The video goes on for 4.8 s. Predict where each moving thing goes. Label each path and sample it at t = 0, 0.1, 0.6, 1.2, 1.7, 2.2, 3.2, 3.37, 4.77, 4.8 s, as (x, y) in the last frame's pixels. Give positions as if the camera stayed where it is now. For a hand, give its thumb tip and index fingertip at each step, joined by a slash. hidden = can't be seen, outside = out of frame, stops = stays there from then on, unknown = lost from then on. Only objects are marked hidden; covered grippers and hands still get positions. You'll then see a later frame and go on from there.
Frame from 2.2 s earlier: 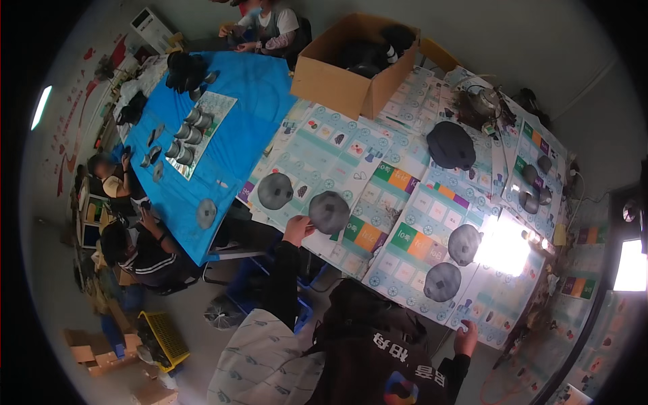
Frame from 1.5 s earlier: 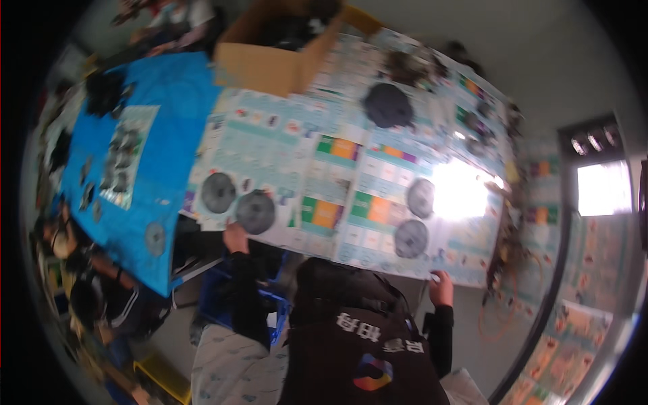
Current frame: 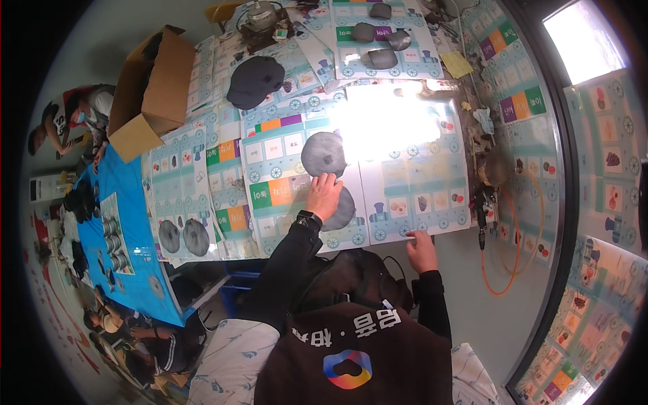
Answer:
light gray round fabric pad: (337, 209) (337, 209) (337, 209) (337, 209) (338, 209) (270, 192) (162, 201) stops
left hand: (336, 190)/(339, 185) (336, 190)/(339, 185) (336, 179)/(336, 180) (339, 184)/(338, 184) (342, 190)/(340, 190) (242, 188)/(245, 183) (168, 211)/(167, 209) (174, 206)/(172, 203) (305, 143)/(301, 144) (304, 144)/(301, 145)
right hand: (411, 242)/(410, 235) (410, 241)/(409, 233) (402, 234)/(401, 226) (402, 232)/(401, 224) (408, 231)/(406, 223) (393, 213)/(390, 205) (327, 255)/(326, 246) (331, 252)/(329, 244) (413, 230)/(413, 223) (413, 230)/(413, 223)

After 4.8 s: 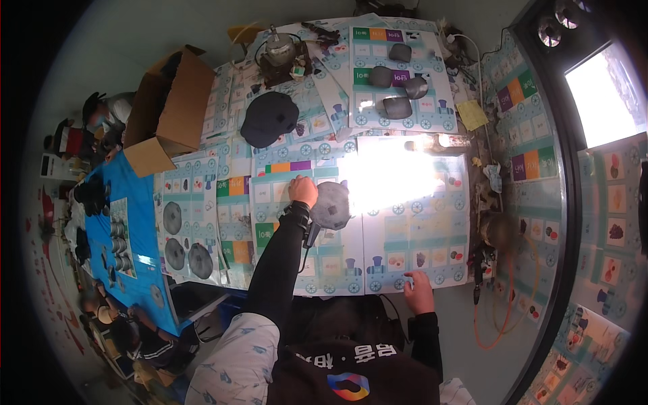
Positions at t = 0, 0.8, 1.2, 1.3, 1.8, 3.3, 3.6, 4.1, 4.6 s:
light gray round fabric pad: (330, 206) (327, 203) (264, 190) (233, 195) (212, 215) (204, 217) stops
stack of dark fabric pads: (269, 118) (269, 118) (269, 118) (269, 118) (269, 118) (239, 160) (235, 243) (238, 321) (244, 309)
dark round fabric pad: hidden hidden hidden hidden hidden (252, 182) (286, 243) (326, 192) (318, 203)
left hand: (314, 185)/(311, 185) (321, 189)/(315, 189) (240, 196)/(246, 198) (213, 209)/(217, 208) (198, 228)/(200, 224) (238, 164)/(245, 151) (231, 249)/(231, 236) (236, 326)/(230, 311) (235, 313)/(233, 300)
right hand: (409, 282)/(409, 275) (409, 277)/(409, 270) (404, 267)/(401, 260) (396, 266)/(394, 259) (337, 280)/(336, 272) (314, 252)/(329, 231) (304, 236)/(308, 234) (341, 192)/(344, 187) (266, 295)/(269, 286)

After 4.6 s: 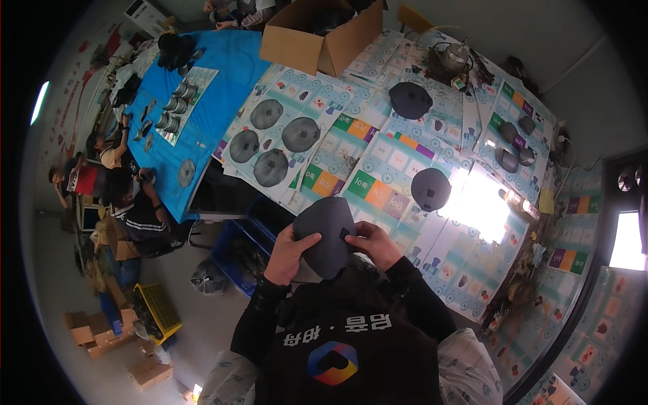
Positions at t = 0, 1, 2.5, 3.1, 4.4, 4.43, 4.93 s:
stack of dark fabric pads: (324, 236) (283, 255) (319, 254) (304, 251) (296, 227) (295, 224) (303, 177)
dark round fabric pad: hidden hidden (340, 216) (363, 215) stops
left hand: (318, 235)/(319, 221) (279, 250)/(282, 240) (305, 252)/(307, 237) (294, 258)/(298, 244) (295, 233)/(294, 219) (294, 229)/(293, 215) (299, 172)/(300, 158)
right hand: (351, 236)/(352, 230) (395, 190)/(406, 190) (362, 225)/(364, 230) (347, 233)/(355, 220) (413, 230)/(421, 228) (408, 228)/(413, 225) (428, 218)/(434, 218)

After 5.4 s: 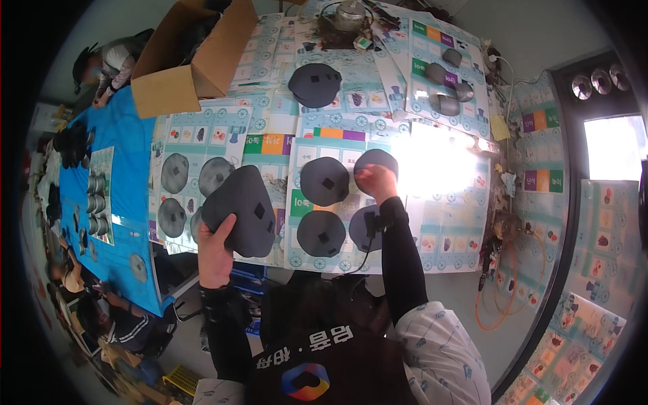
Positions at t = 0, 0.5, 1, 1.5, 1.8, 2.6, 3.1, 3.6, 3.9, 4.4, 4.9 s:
stack of dark fabric pads: (241, 212) (236, 166) (291, 72) (307, 88) stops
black spray gun with hose: hidden hidden hidden hidden (485, 243) (441, 251) (392, 230) (396, 233) (401, 230) (410, 221) (411, 238)
left hand: (230, 216)/(226, 201) (217, 166)/(214, 152) (250, 100)/(249, 96) (260, 253)/(260, 236) (285, 302)/(285, 290) (302, 334)/(303, 331) (297, 347)/(300, 342) (292, 333)/(294, 330) (294, 341)/(296, 337) (288, 344)/(290, 340) (286, 345)/(289, 341)
right hand: (371, 165)/(365, 165) (329, 157)/(322, 154) (320, 231)/(316, 228) (339, 245)/(334, 244) (470, 245)/(478, 240) (444, 263)/(436, 255) (394, 239)/(392, 235) (399, 236)/(397, 230) (408, 236)/(403, 229) (418, 230)/(416, 223) (421, 246)/(418, 237)

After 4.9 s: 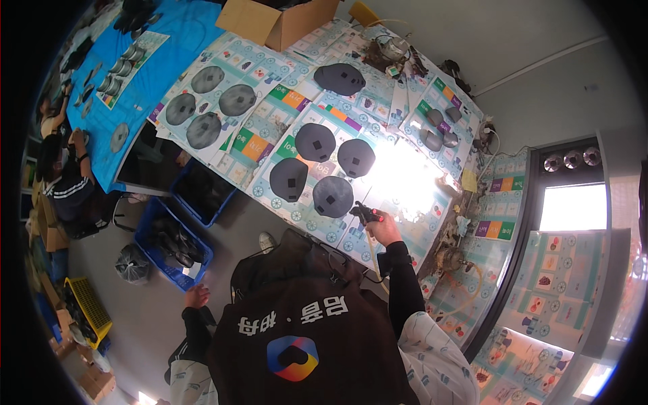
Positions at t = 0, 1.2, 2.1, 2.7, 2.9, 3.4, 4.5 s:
black spray gun with hose: (363, 214) (354, 200) (352, 220) (361, 222) (360, 210) (375, 186) (369, 173)
left hand: (198, 283)/(203, 282) (202, 285)/(205, 282) (204, 282)/(208, 280) (207, 289)/(211, 288) (208, 287)/(211, 286) (212, 293)/(214, 292) (204, 290)/(205, 291)
right hand: (370, 222)/(369, 217) (356, 212)/(355, 205) (357, 227)/(358, 222) (365, 234)/(365, 228) (364, 222)/(364, 216) (370, 197)/(369, 191) (207, 224)/(206, 227)

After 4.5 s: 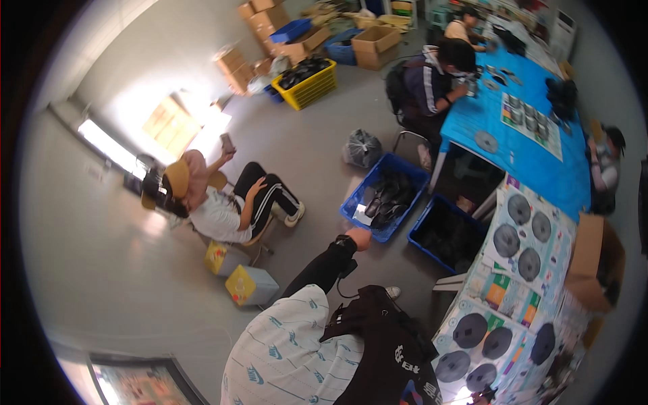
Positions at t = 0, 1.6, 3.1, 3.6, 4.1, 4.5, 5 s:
black spray gun with hose: (485, 395) (473, 391) (473, 391) (482, 403) (480, 404) outside (468, 400)
left hand: (369, 241)/(366, 241) (345, 252)/(345, 252) (358, 256)/(357, 259) stops
right hand: (444, 261)/(440, 259) (468, 386)/(469, 383) (473, 396)/(471, 395) (478, 402)/(481, 400) outside/(477, 404) (465, 403)/(464, 401) (464, 402)/(463, 400)

